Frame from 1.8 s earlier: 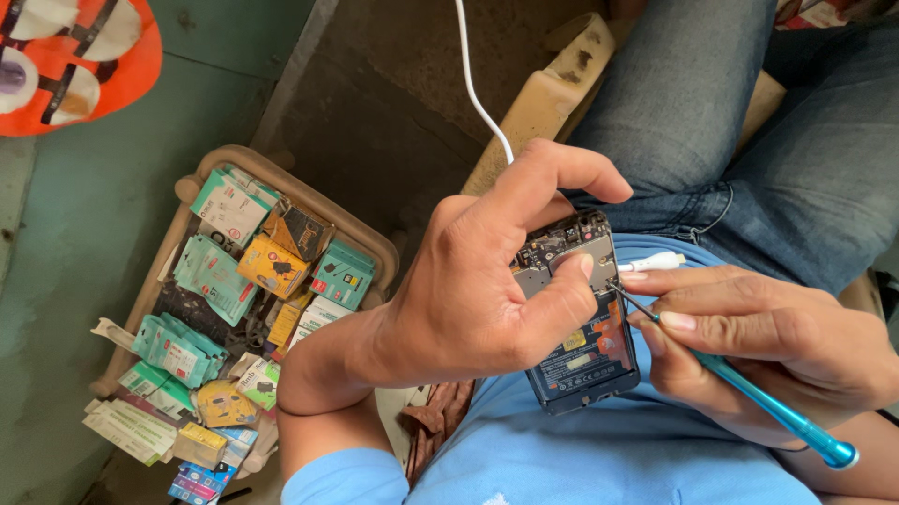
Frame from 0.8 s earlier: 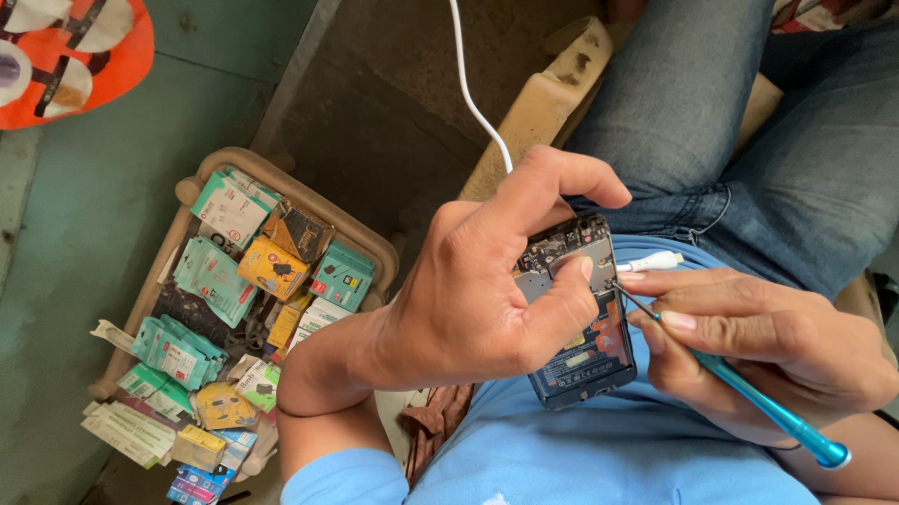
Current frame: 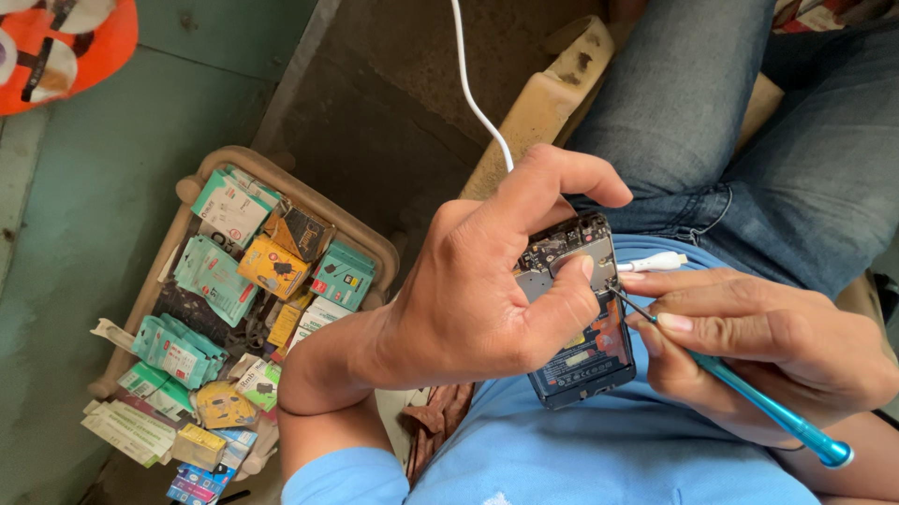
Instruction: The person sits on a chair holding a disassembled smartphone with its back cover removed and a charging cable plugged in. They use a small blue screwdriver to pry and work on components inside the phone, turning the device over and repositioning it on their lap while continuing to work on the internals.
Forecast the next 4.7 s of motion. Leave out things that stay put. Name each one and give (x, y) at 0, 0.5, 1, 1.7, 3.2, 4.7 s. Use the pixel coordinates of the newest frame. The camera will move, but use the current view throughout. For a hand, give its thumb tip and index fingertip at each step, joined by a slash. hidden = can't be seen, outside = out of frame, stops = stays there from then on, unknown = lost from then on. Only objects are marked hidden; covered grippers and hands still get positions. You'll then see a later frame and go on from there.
left hand: (585, 260)/(608, 185) (587, 262)/(612, 188) (590, 261)/(612, 197) (592, 262)/(614, 194) (591, 261)/(613, 192) (589, 262)/(607, 204)
right hand: (678, 360)/(682, 314) (659, 341)/(688, 302) (657, 347)/(676, 306) (649, 344)/(682, 305) (658, 343)/(686, 303) (657, 334)/(682, 302)

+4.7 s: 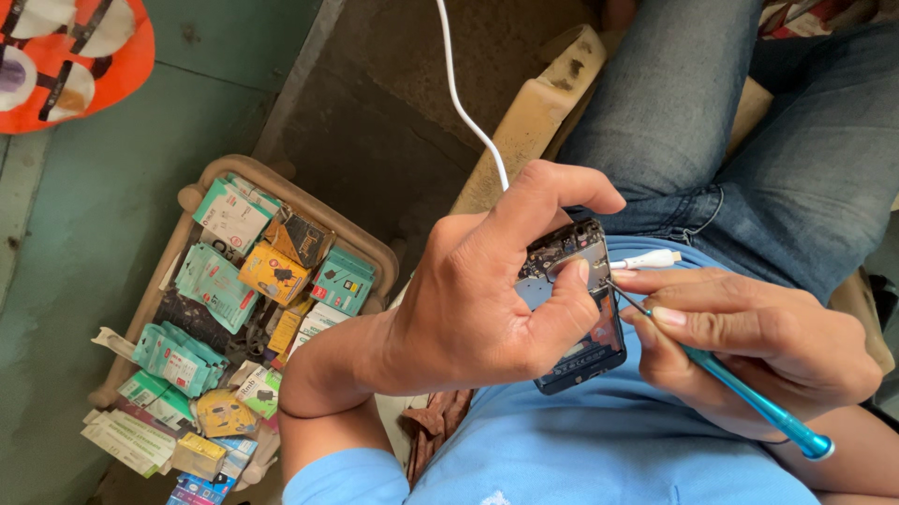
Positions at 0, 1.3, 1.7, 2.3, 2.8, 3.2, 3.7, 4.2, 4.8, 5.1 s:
disassembled smartphone: (586, 330) (588, 316) (583, 322) (587, 325) (569, 272) (575, 268) (574, 267) (579, 268) (578, 272) (589, 267)
small blue screwdriver: (722, 375) (741, 374) (701, 404) (710, 388) (702, 361) (739, 355) (728, 347) (718, 350) (701, 363) (705, 363)
white charging cable: (487, 140) (482, 125) (481, 130) (486, 135) (492, 133) (501, 126) (491, 130) (501, 134) (511, 138) (517, 134)
left hand: (581, 259)/(597, 202) (583, 258)/(597, 187) (582, 259)/(598, 189) (573, 263)/(608, 230) (599, 269)/(619, 225) (604, 259)/(608, 211) (620, 260)/(607, 222) (628, 260)/(612, 221) (616, 260)/(611, 214) (623, 267)/(618, 214)
right hand: (651, 332)/(675, 299) (638, 332)/(673, 307) (624, 332)/(646, 315) (626, 331)/(657, 311) (621, 315)/(655, 308) (635, 313)/(668, 274) (628, 292)/(676, 274) (619, 285)/(689, 291) (622, 285)/(677, 291) (626, 290)/(681, 293)

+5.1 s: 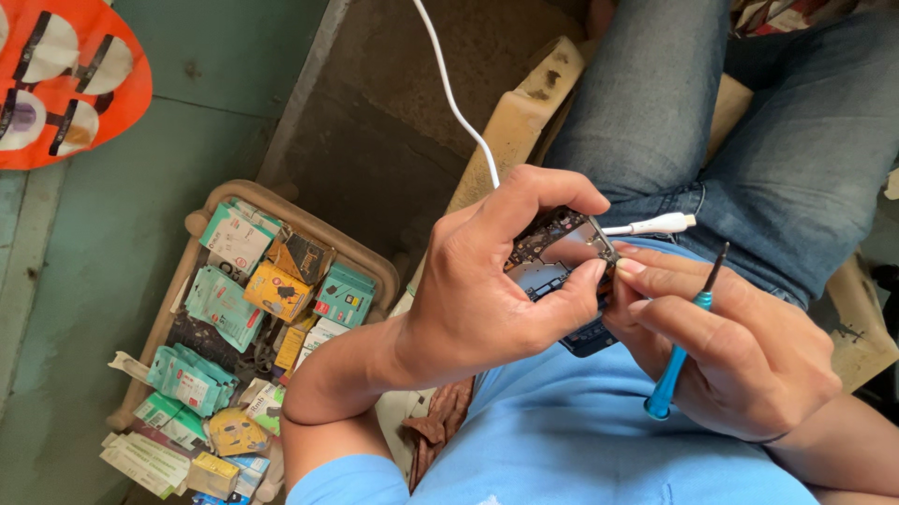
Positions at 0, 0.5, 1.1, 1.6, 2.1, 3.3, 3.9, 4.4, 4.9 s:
disassembled smartphone: (562, 267) (563, 258) (565, 277) (565, 279) (564, 280) (569, 285) (570, 293) (571, 300) (569, 305)
small blue screwdriver: (678, 355) (697, 319) (669, 354) (669, 352) (662, 357) (666, 358) (724, 365) (704, 368) (690, 397)
left hand: (593, 265)/(582, 214) (596, 262)/(586, 218) (598, 284)/(586, 237) (604, 283)/(590, 242) (609, 285)/(591, 241) (614, 289)/(603, 240) (604, 293)/(589, 255) (609, 299)/(592, 259) (603, 313)/(590, 265)
right hand: (603, 287)/(649, 287) (613, 289)/(651, 293) (615, 310)/(643, 318) (614, 313)/(644, 315) (618, 318)/(643, 317) (623, 320)/(644, 319) (627, 320)/(685, 312) (622, 332)/(669, 329) (617, 333)/(653, 348)

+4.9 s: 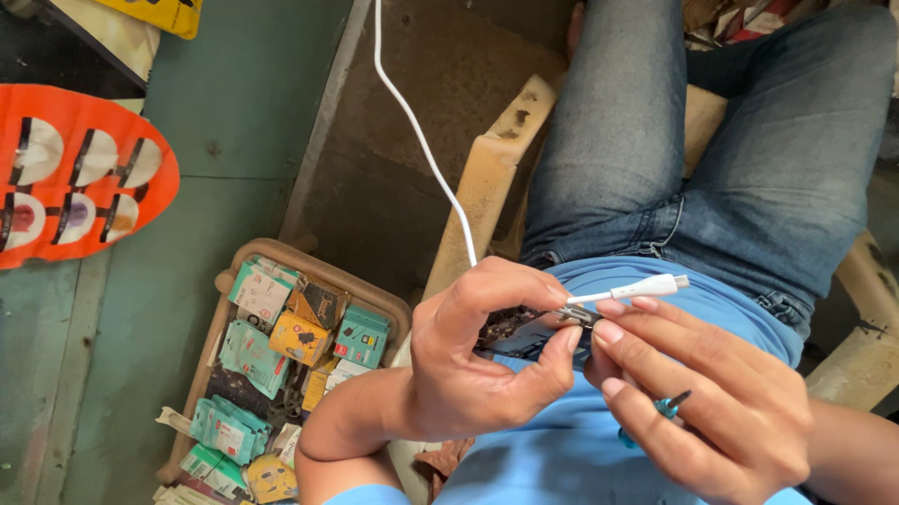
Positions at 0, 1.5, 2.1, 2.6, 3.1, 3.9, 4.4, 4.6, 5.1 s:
disassembled smartphone: (539, 330) (540, 334) (583, 335) (590, 341) (559, 350) (554, 330) (591, 353) (592, 351) (575, 323)
small blue screwdriver: (663, 410) (631, 415) (675, 438) (682, 451) (682, 455) (695, 417) (778, 379) (790, 411) (680, 394)
white charging cable: (448, 192) (443, 197) (443, 201) (447, 201) (463, 201) (471, 188) (479, 176) stops
left hand: (573, 334)/(547, 292) (587, 334)/(557, 303) (589, 345)/(554, 323) (593, 352)/(559, 334) (594, 353)/(558, 319) (576, 339)/(560, 300) (581, 319)/(569, 275) (583, 321)/(570, 273) (593, 332)/(577, 266)
right hand: (592, 352)/(621, 364) (603, 365)/(611, 366) (608, 386)/(635, 387) (615, 396)/(642, 399) (626, 399)/(646, 401) (645, 406)/(654, 377) (791, 430)/(703, 281) (699, 383)/(677, 348) (649, 416)/(634, 373)

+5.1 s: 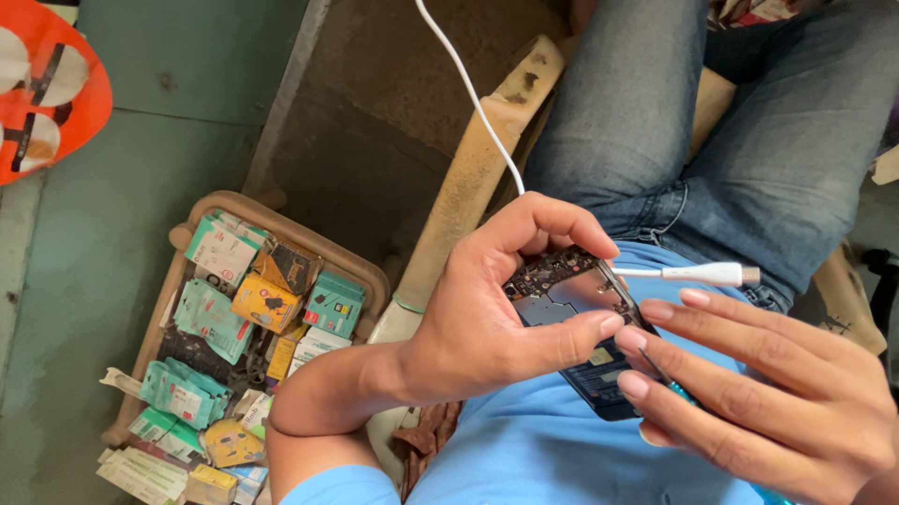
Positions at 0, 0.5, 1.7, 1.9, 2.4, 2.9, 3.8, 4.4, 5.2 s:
disassembled smartphone: (583, 316) (616, 349) (497, 138) (496, 140) (504, 145) (504, 150) (509, 152) (523, 165) (519, 164)
small blue screwdriver: (685, 394) (851, 389) (645, 109) (641, 107) (653, 120) (655, 128) (656, 125) (661, 117) (671, 168)
white charging cable: (501, 150) (506, 150) (400, 51) (390, 56) (393, 59) (396, 65) (402, 65) (418, 64) (437, 52)
left hand: (608, 329)/(594, 256) (611, 332)/(601, 255) (487, 117)/(477, 67) (483, 115)/(470, 73) (490, 115)/(478, 76) (494, 119)/(485, 80) (501, 121)/(491, 78) (514, 136)/(502, 101) (511, 143)/(504, 114)
right hand: (648, 413)/(640, 370) (789, 344)/(744, 325) (606, 119)/(603, 109) (599, 118)/(601, 120) (612, 136)/(604, 130) (619, 144)/(608, 135) (615, 140)/(610, 136) (619, 136)/(621, 150) (626, 181)/(627, 147)

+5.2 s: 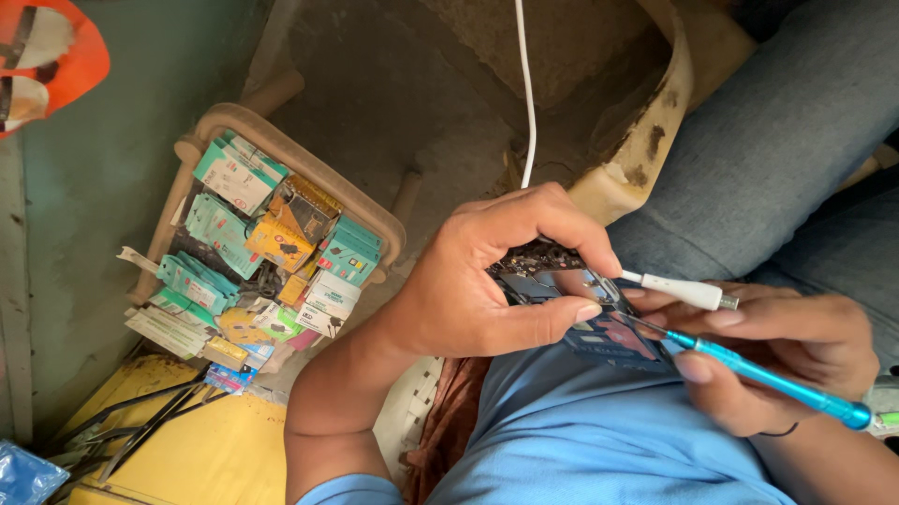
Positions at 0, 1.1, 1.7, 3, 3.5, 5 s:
disassembled smartphone: (583, 297) (568, 313) (579, 286) (581, 275) (586, 279) (600, 296)
small blue screwdriver: (744, 368) (735, 379) (737, 360) (726, 355) (734, 349) (763, 306)
white charging cable: (532, 140) (510, 155) (509, 149) (498, 154) (502, 154) (510, 157)
left hand: (583, 309)/(588, 270) (596, 308)/(618, 293) (587, 298)/(599, 260) (597, 283)/(601, 244) stops
right hand: (690, 347)/(709, 309) (718, 347)/(662, 307) (672, 335)/(693, 310) (659, 323)/(684, 299) (677, 315)/(700, 301) (692, 289)/(715, 278)

